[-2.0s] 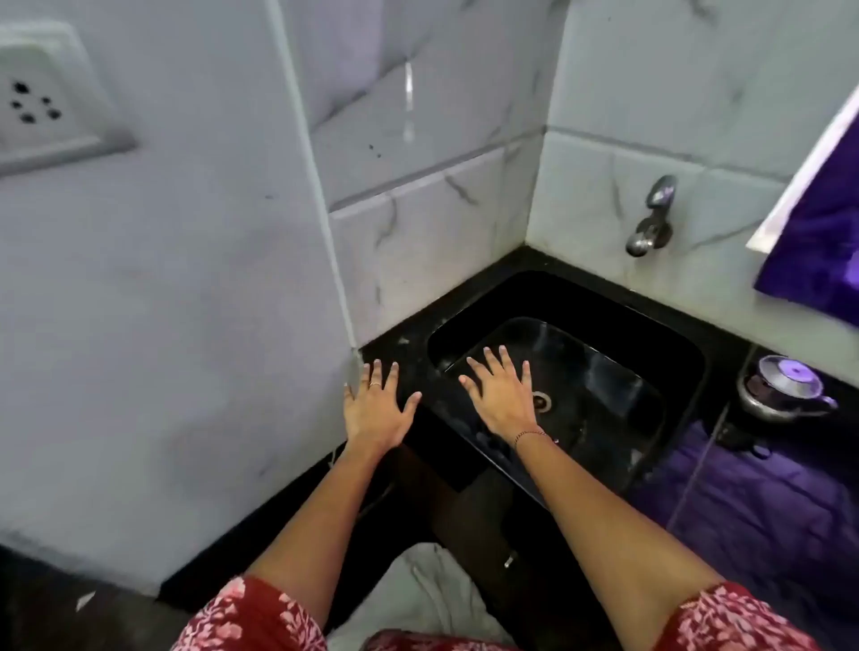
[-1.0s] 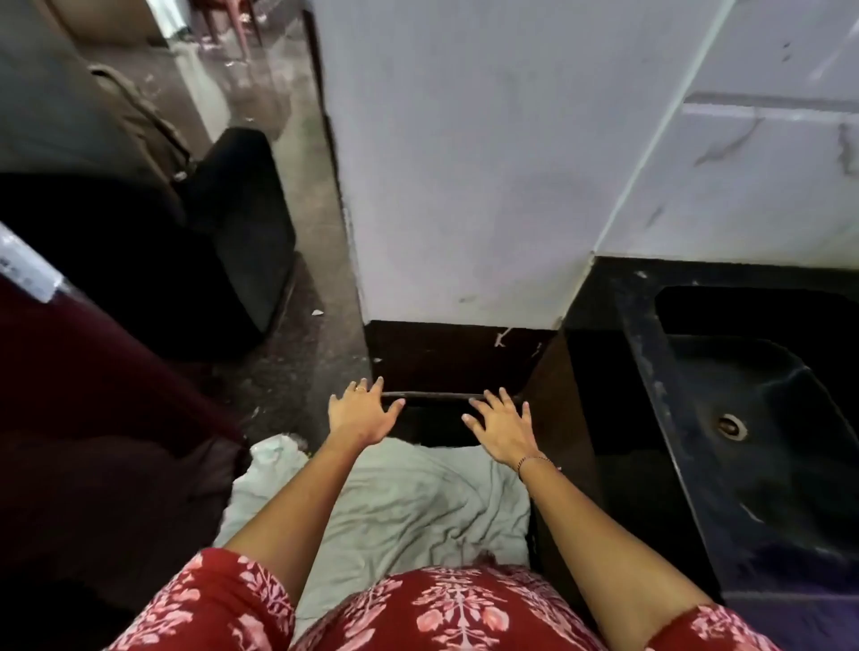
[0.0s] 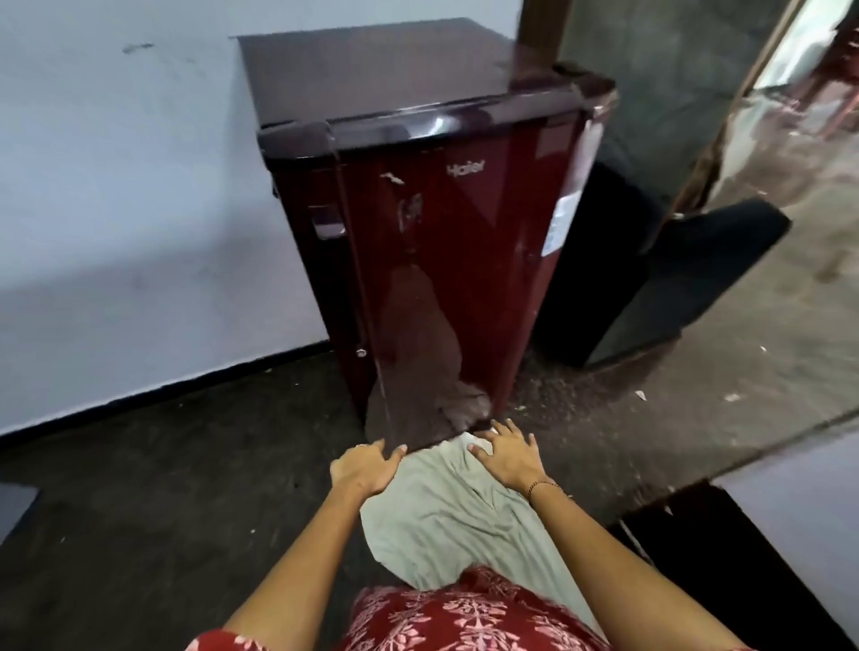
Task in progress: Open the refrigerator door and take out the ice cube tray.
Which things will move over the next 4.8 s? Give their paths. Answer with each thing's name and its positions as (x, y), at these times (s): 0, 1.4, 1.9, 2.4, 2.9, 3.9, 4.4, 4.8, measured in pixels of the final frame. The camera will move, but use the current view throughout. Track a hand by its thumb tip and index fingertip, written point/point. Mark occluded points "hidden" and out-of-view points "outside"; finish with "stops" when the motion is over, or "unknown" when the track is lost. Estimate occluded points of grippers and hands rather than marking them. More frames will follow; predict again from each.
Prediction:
maroon refrigerator door: (436, 275) (443, 238) (452, 246) (490, 296) (589, 332) (666, 374) (684, 370) (693, 350)
left hand: (404, 443)/(384, 438) (326, 221)/(354, 245) (342, 242)/(366, 258) (440, 297)/(342, 273) (550, 351)/(465, 308) (794, 298)/(775, 224) outside outside
right hand: (469, 443)/(475, 433) (356, 277)/(341, 280) (371, 291)/(351, 302) (456, 333)/(433, 339) (573, 323)/(585, 298) (826, 295)/(844, 238) outside outside

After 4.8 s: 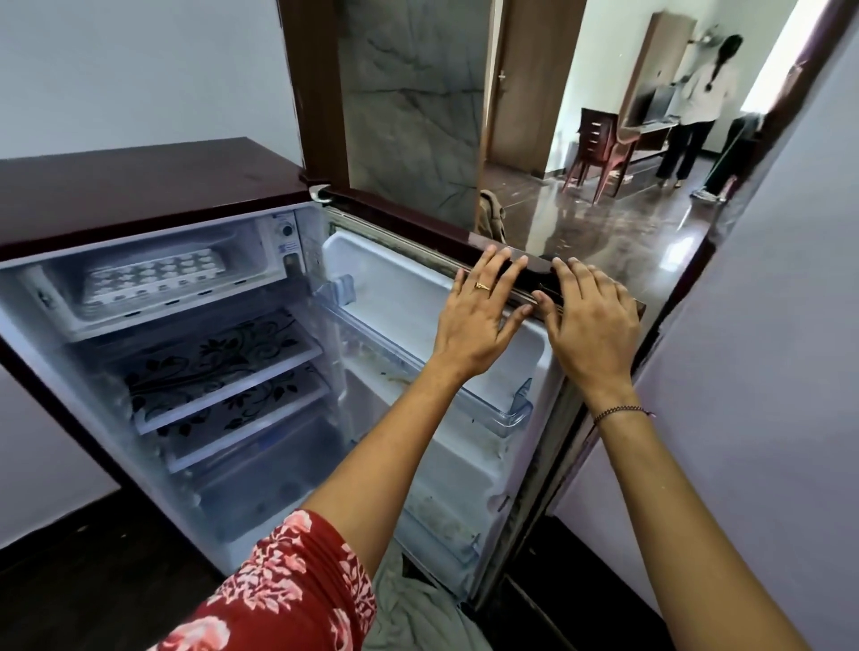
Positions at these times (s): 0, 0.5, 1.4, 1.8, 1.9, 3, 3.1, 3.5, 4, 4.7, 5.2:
maroon refrigerator door: (450, 403) (448, 382) stops
white ice cube tray: (154, 276) (154, 276) (154, 276) (154, 276) (154, 276) (164, 269) (166, 269) (176, 272) (189, 299) (202, 393) (223, 506)
left hand: (527, 303)/(519, 257) (480, 313)/(462, 269) (176, 363)/(153, 359) (143, 335)/(123, 338) (138, 327)/(116, 331) (123, 265)/(96, 272) (119, 266)/(92, 271) (123, 272)/(94, 275) (124, 297)/(97, 308) (136, 397)/(94, 399) (137, 519)/(87, 519)
right hand: (540, 288)/(564, 264) (520, 290)/(541, 263) (244, 337)/(259, 333) (216, 308)/(234, 312) (210, 299)/(231, 305) (185, 253)/(212, 240) (188, 252)/(210, 245) (209, 255)/(215, 255) (225, 278)/(235, 268) (252, 363)/(266, 349) (286, 465)/(302, 441)

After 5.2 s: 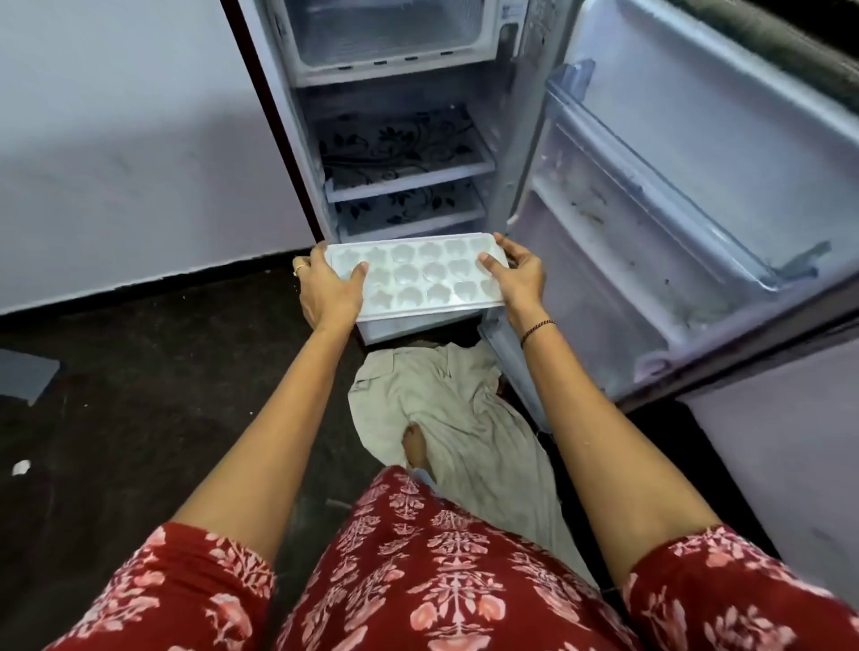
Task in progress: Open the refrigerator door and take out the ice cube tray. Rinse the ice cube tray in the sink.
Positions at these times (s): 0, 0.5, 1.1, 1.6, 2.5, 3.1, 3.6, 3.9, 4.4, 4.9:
white ice cube tray: (419, 275) (445, 380) (592, 550) outside outside hidden hidden hidden hidden hidden
left hand: (362, 259)/(323, 246) (398, 350)/(364, 323) (559, 486)/(540, 440) outside outside unknown
right hand: (479, 258)/(493, 242) (517, 376)/(545, 361) (672, 607)/(704, 605) outside outside unknown

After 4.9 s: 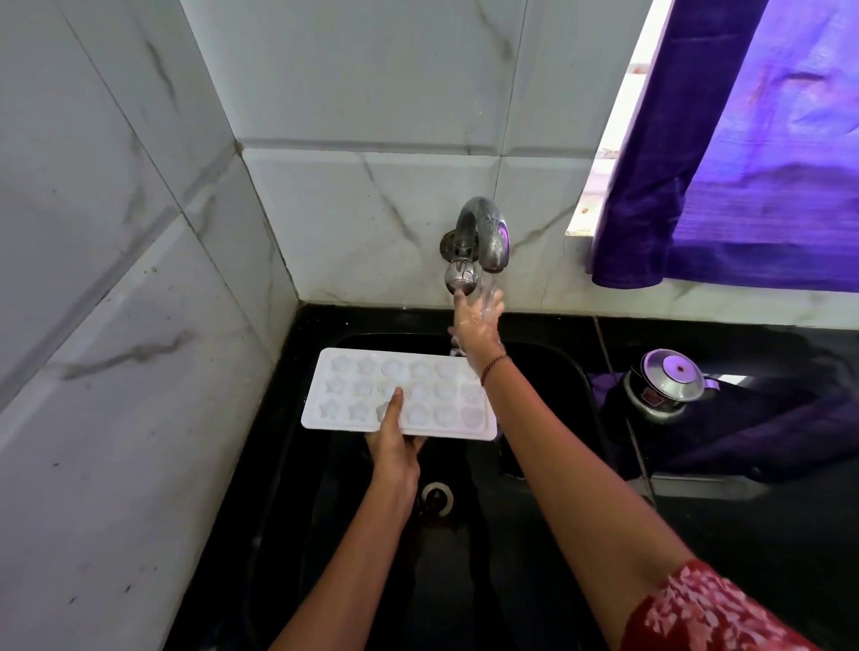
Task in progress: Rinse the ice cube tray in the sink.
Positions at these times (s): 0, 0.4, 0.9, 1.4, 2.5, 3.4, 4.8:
white ice cube tray: (401, 393) (398, 418) (398, 394) (401, 375) (400, 352) (398, 349) (431, 357)
left hand: (408, 389)/(393, 388) (408, 416)/(395, 413) (411, 394)/(400, 391) (424, 388)/(401, 375) (426, 361)/(403, 354) (434, 367)/(397, 354) (404, 349)/(387, 335)
right hand: (454, 287)/(477, 291) (479, 381)/(474, 376) (478, 388)/(484, 377) (471, 379)/(485, 369) (466, 369)/(474, 355) (471, 399)/(467, 386) (471, 371)/(475, 367)

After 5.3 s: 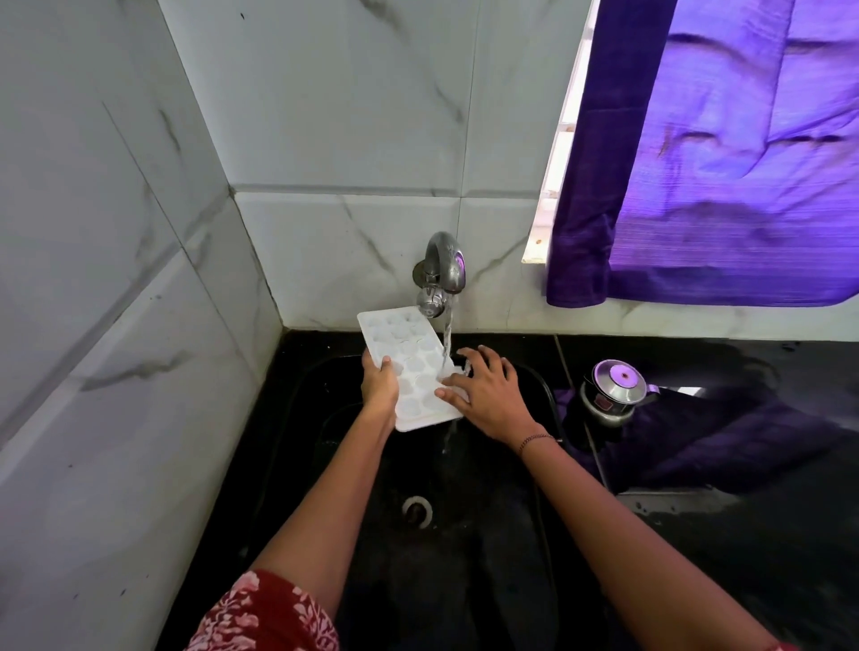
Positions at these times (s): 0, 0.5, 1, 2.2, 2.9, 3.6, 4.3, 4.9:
white ice cube tray: (412, 366) (421, 364) (433, 367) (432, 375) (403, 396) (418, 400) (433, 396) (442, 398)
left hand: (384, 358)/(374, 347) (390, 350)/(387, 345) (402, 348)/(400, 343) (421, 363)/(410, 356) (395, 392)/(381, 374) (405, 388)/(393, 383) (408, 376)/(408, 377) (410, 375)/(415, 376)
right hand: (439, 389)/(445, 382) (440, 385)/(438, 380) (444, 387)/(444, 384) (426, 405)/(427, 395) (446, 416)/(444, 406) (444, 399)/(448, 397) (438, 404)/(441, 393) (438, 401)/(444, 401)

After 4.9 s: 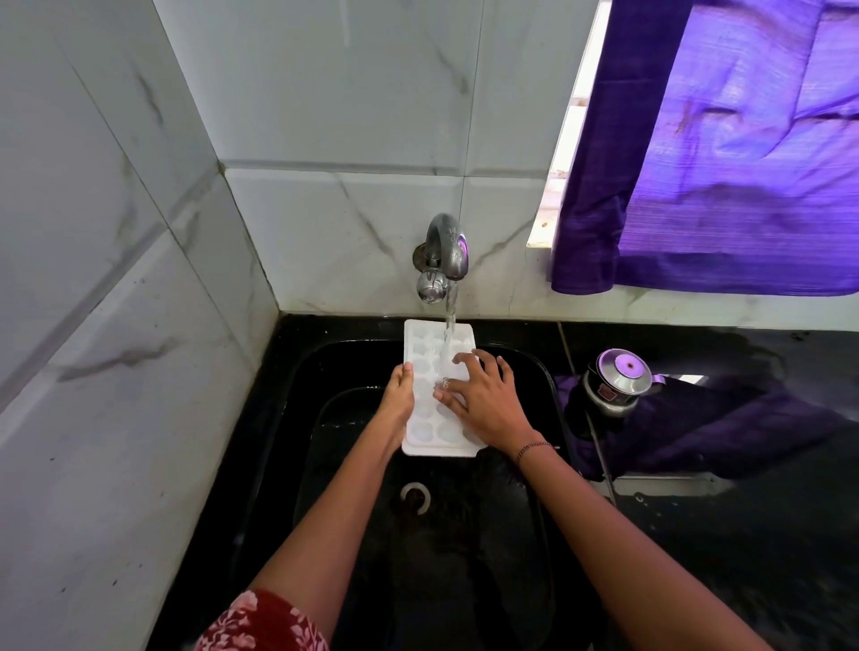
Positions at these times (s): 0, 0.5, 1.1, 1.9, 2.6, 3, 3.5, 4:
white ice cube tray: (442, 387) (462, 381) (421, 396) (408, 412) (420, 413) (426, 410) (444, 405) (447, 402)
left hand: (408, 363)/(414, 363) (431, 354)/(434, 354) (413, 384)/(400, 369) (391, 399)/(384, 387) (399, 399)/(392, 389) (405, 393)/(400, 384) (415, 385)/(418, 380) (418, 378)/(423, 376)
right hand: (438, 391)/(443, 390) (443, 387)/(444, 384) (434, 421)/(432, 405) (448, 403)/(438, 389) (452, 405)/(442, 390) (464, 402)/(448, 387) (445, 389)/(451, 395) (447, 391)/(450, 389)

